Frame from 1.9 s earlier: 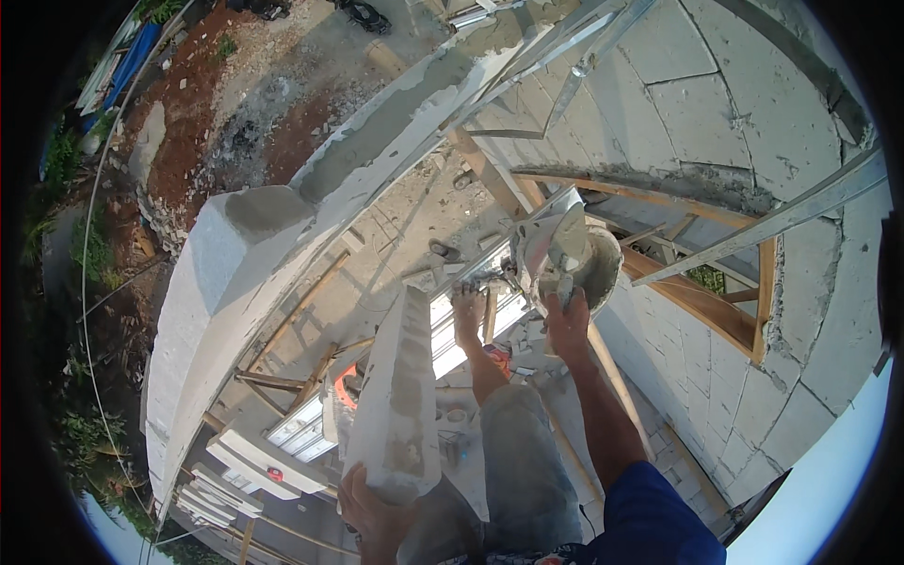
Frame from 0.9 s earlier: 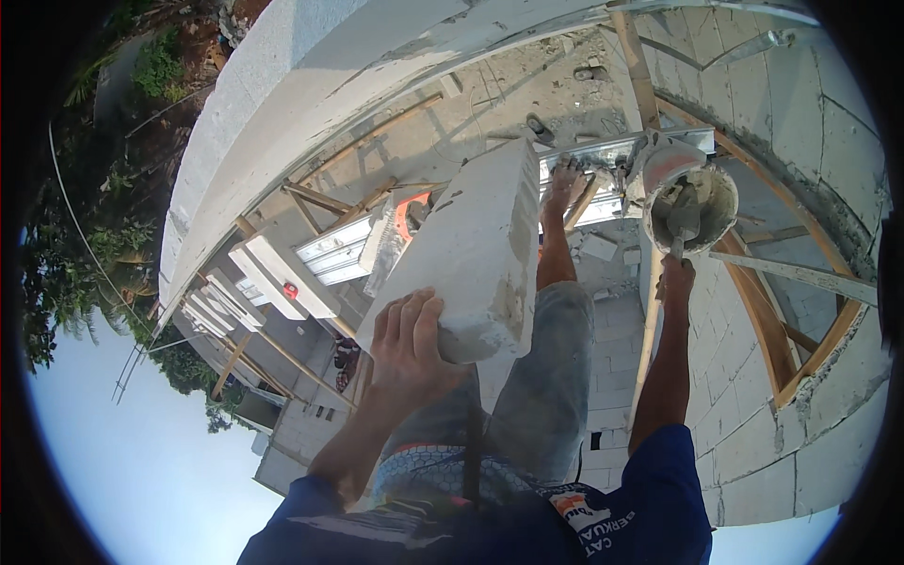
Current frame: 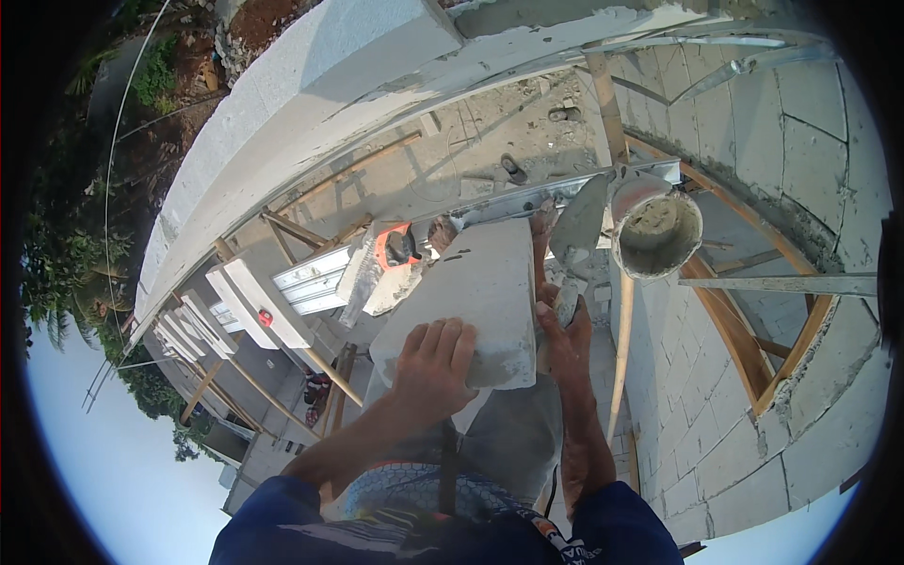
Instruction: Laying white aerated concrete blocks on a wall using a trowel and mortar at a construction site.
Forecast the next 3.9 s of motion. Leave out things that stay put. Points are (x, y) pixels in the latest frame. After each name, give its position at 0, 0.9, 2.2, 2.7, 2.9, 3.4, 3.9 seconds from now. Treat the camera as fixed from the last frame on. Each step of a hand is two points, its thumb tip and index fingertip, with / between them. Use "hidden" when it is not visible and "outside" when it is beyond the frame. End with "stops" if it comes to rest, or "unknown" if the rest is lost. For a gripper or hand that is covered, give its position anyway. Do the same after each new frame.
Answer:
white aerated concrete block: (473, 304) (478, 288) (523, 251) (563, 256) (576, 259) (586, 281) (578, 293)
metal mortar trowel: (578, 234) (617, 201) (638, 239) (649, 256) (675, 268) (652, 303) (653, 330)
left hand: (473, 377)/(472, 325) (420, 353)/(409, 259) (473, 295)/(452, 208) (512, 297)/(503, 212) (526, 289)/(522, 216) (530, 307)/(533, 236) (520, 326)/(525, 257)
right hand: (544, 302)/(553, 285) (556, 309)/(583, 272) (633, 256)/(643, 250) (648, 296)/(645, 292) (671, 321)/(672, 311) (666, 353)/(679, 322) (676, 375)/(689, 355)

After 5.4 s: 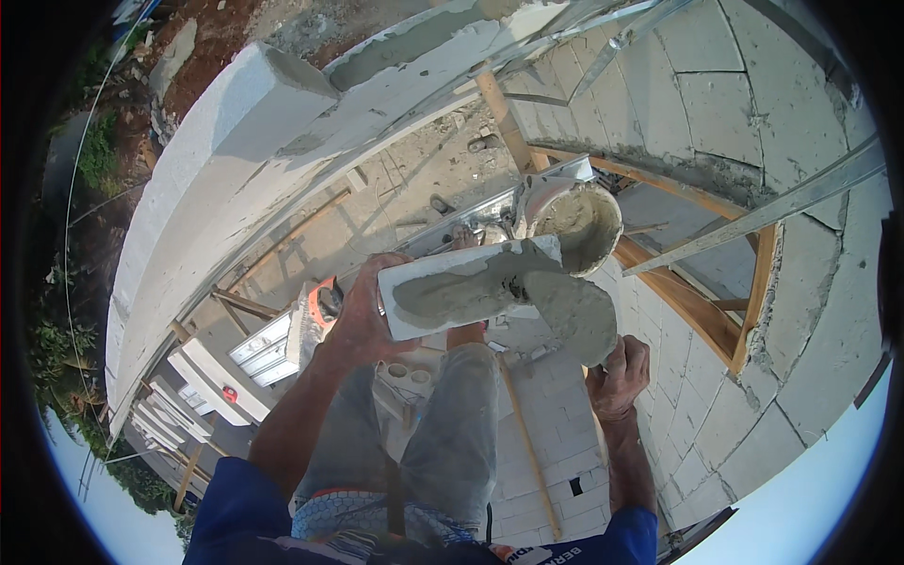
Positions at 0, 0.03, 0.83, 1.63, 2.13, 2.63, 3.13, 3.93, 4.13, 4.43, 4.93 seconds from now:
white aerated concrete block: (469, 287) (469, 286) (456, 285) (458, 297) (462, 295) (489, 284) (472, 293) (484, 299) (472, 308) stops
metal mortar trowel: (576, 316) (571, 313) (551, 282) (569, 236) (562, 245) (620, 279) (505, 331) (478, 365) (519, 368) (559, 355) (579, 336)
left hand: (426, 331)/(404, 258) (426, 332)/(404, 259) (416, 329)/(394, 255) (418, 357)/(381, 274) (425, 352)/(392, 270) (441, 329)/(417, 255) (448, 338)/(428, 262) (450, 354)/(426, 283) (442, 361)/(418, 295) (437, 366)/(410, 292) (434, 370)/(406, 295)
right hand: (599, 350)/(613, 329) (596, 349)/(612, 329) (579, 303)/(588, 279) (575, 270)/(579, 264) (570, 278)/(577, 266) (636, 332)/(645, 313) (589, 357)/(599, 334) (548, 422)/(568, 388) (566, 428)/(582, 397) (583, 423)/(600, 391) (599, 394)/(608, 371)

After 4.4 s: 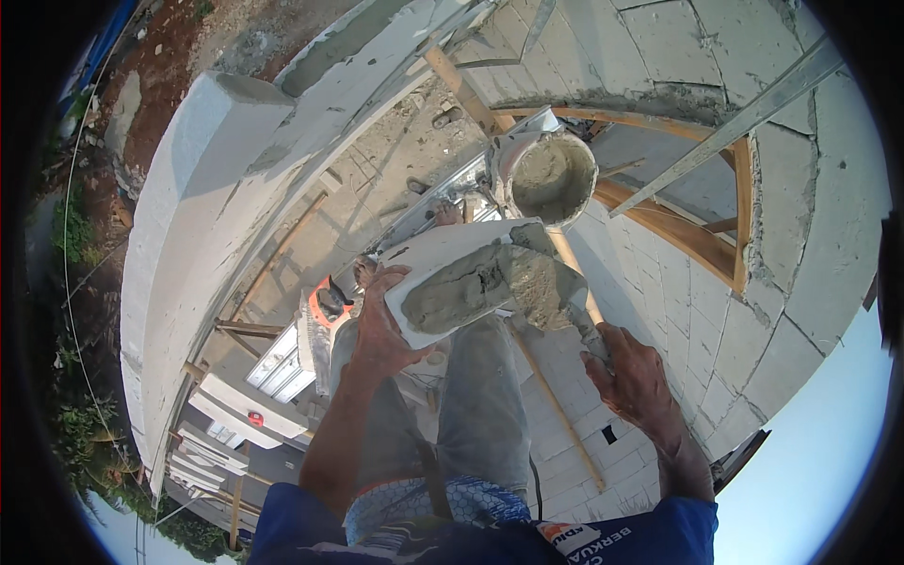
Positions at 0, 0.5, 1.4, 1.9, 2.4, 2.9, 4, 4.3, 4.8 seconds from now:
white aerated concrete block: (455, 277) (458, 276) (457, 276) (471, 261) (485, 242) (488, 240) (419, 389) (424, 424) (347, 460)
metal mortar trowel: (548, 292) (557, 278) (559, 208) (546, 193) stops
left hand: (442, 337)/(400, 270) (440, 341)/(397, 274) (422, 333)/(385, 265) (446, 315)/(409, 250) (462, 300)/(431, 223) (437, 286)/(403, 238) (366, 409)/(343, 363) (375, 457)/(346, 426) (336, 509)/(287, 504)
right hand: (593, 361)/(603, 327) (603, 331)/(608, 308) (573, 238)/(581, 234) (408, 361)/(394, 343) (416, 273)/(407, 252) (429, 259)/(421, 239) (504, 428)/(450, 382) (522, 455)/(465, 425) (417, 480)/(351, 479)

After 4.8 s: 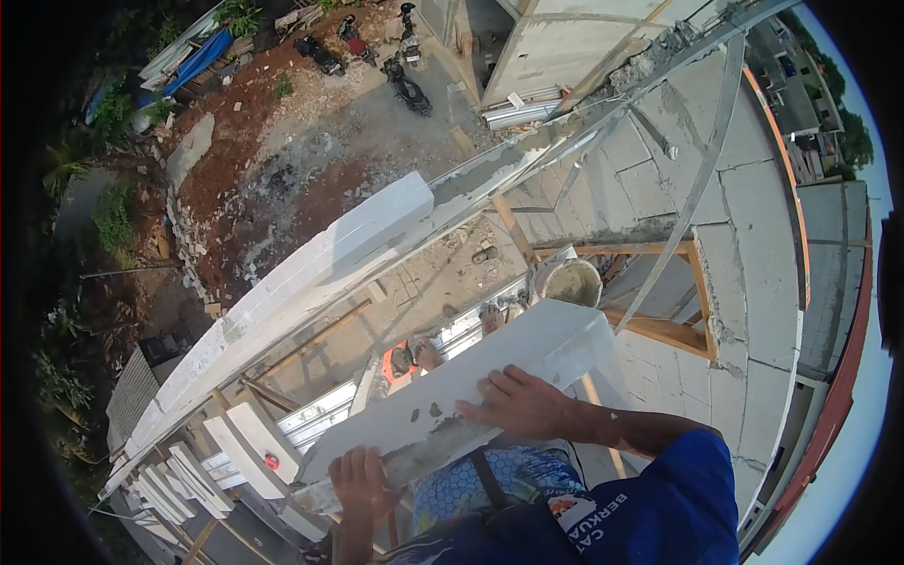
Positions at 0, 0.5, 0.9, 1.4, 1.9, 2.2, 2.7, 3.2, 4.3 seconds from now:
white aerated concrete block: (449, 405) (462, 418) (467, 411) (451, 399) (438, 368) (448, 327) (462, 87) (464, 54) (504, 119)
left hand: (402, 481)/(377, 449) (409, 531)/(372, 508) (403, 515)/(369, 494) (393, 499)/(348, 485) (399, 472)/(352, 465) (406, 463)/(353, 452) (332, 312)/(241, 234) (399, 107)/(373, 40) (472, 153)/(458, 114)
right hand: (497, 416)/(462, 399) (490, 433)/(438, 427) (501, 420)/(443, 414) (473, 417)/(409, 420) (475, 379)/(398, 391) (484, 334)/(400, 356) (522, 65)/(404, 45) (547, 45)/(502, 8) (553, 108)/(529, 90)

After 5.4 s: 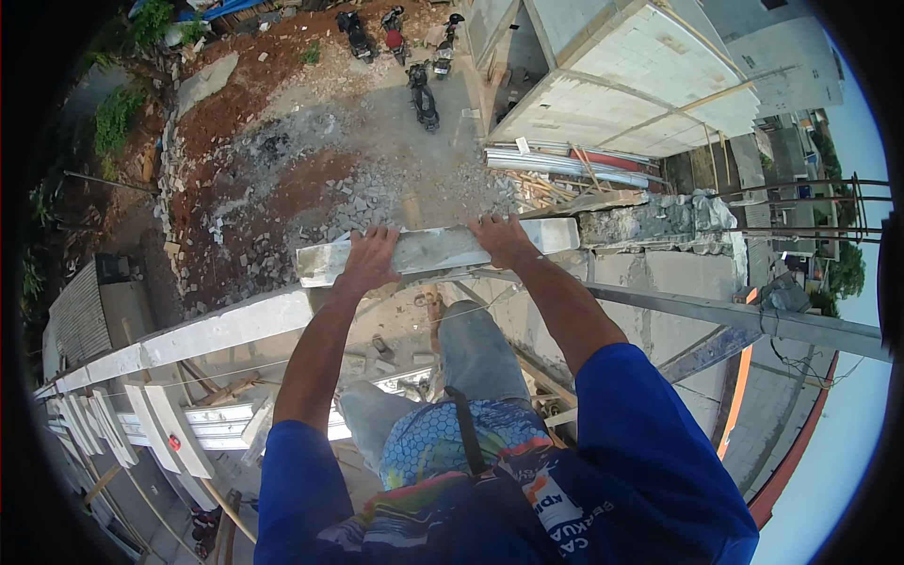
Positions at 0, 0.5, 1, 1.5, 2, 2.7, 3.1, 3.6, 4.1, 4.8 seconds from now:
left hand: (396, 277)/(394, 232) (420, 268)/(415, 230) (419, 258)/(420, 233) (424, 255)/(421, 234) (417, 260)/(412, 236) (331, 313)/(305, 265) (330, 313)/(302, 266) (331, 312)/(309, 268) (335, 308)/(324, 264) (333, 311)/(318, 262)
right hand: (496, 255)/(477, 224) (513, 250)/(491, 219) (517, 251)/(499, 222) (473, 268)/(454, 218) (444, 264)/(424, 228) (453, 263)/(437, 226) (449, 265)/(436, 230) (449, 267)/(436, 232) (452, 264)/(438, 231) (451, 274)/(440, 236)

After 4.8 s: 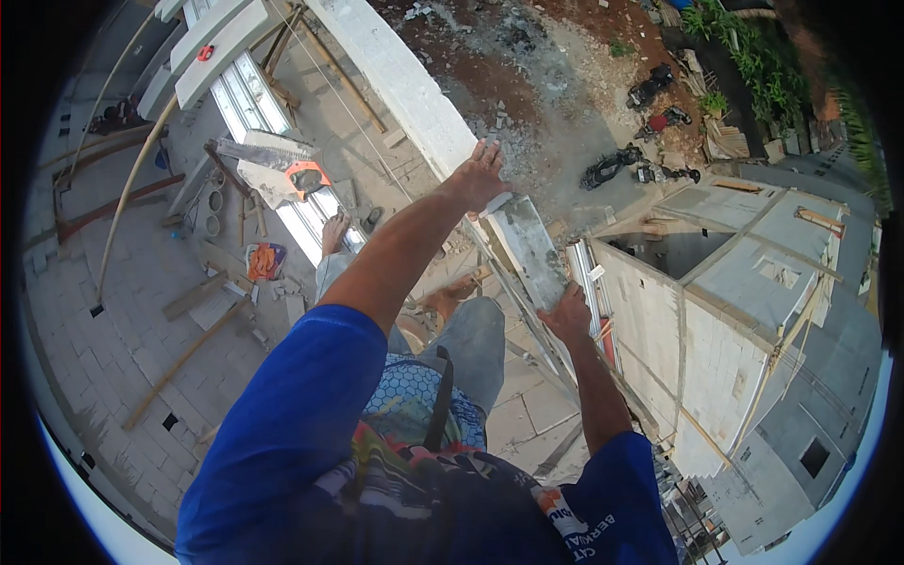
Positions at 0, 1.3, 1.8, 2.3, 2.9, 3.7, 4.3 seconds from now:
white aerated concrete block: (548, 282) (544, 284) (540, 284) (539, 294) (538, 304) (539, 289) (539, 289)
left hand: (469, 211)/(513, 180) (467, 218)/(514, 196) (465, 224)/(511, 200) (469, 222)/(512, 198) (455, 214)/(503, 189) (453, 197)/(505, 170) (455, 199)/(505, 179)
right hand: (538, 308)/(568, 287) (505, 246)/(532, 219) (500, 249)/(528, 220) (501, 250)/(529, 222) (487, 248)/(519, 216) (419, 386)/(440, 390) (414, 382)/(426, 387)

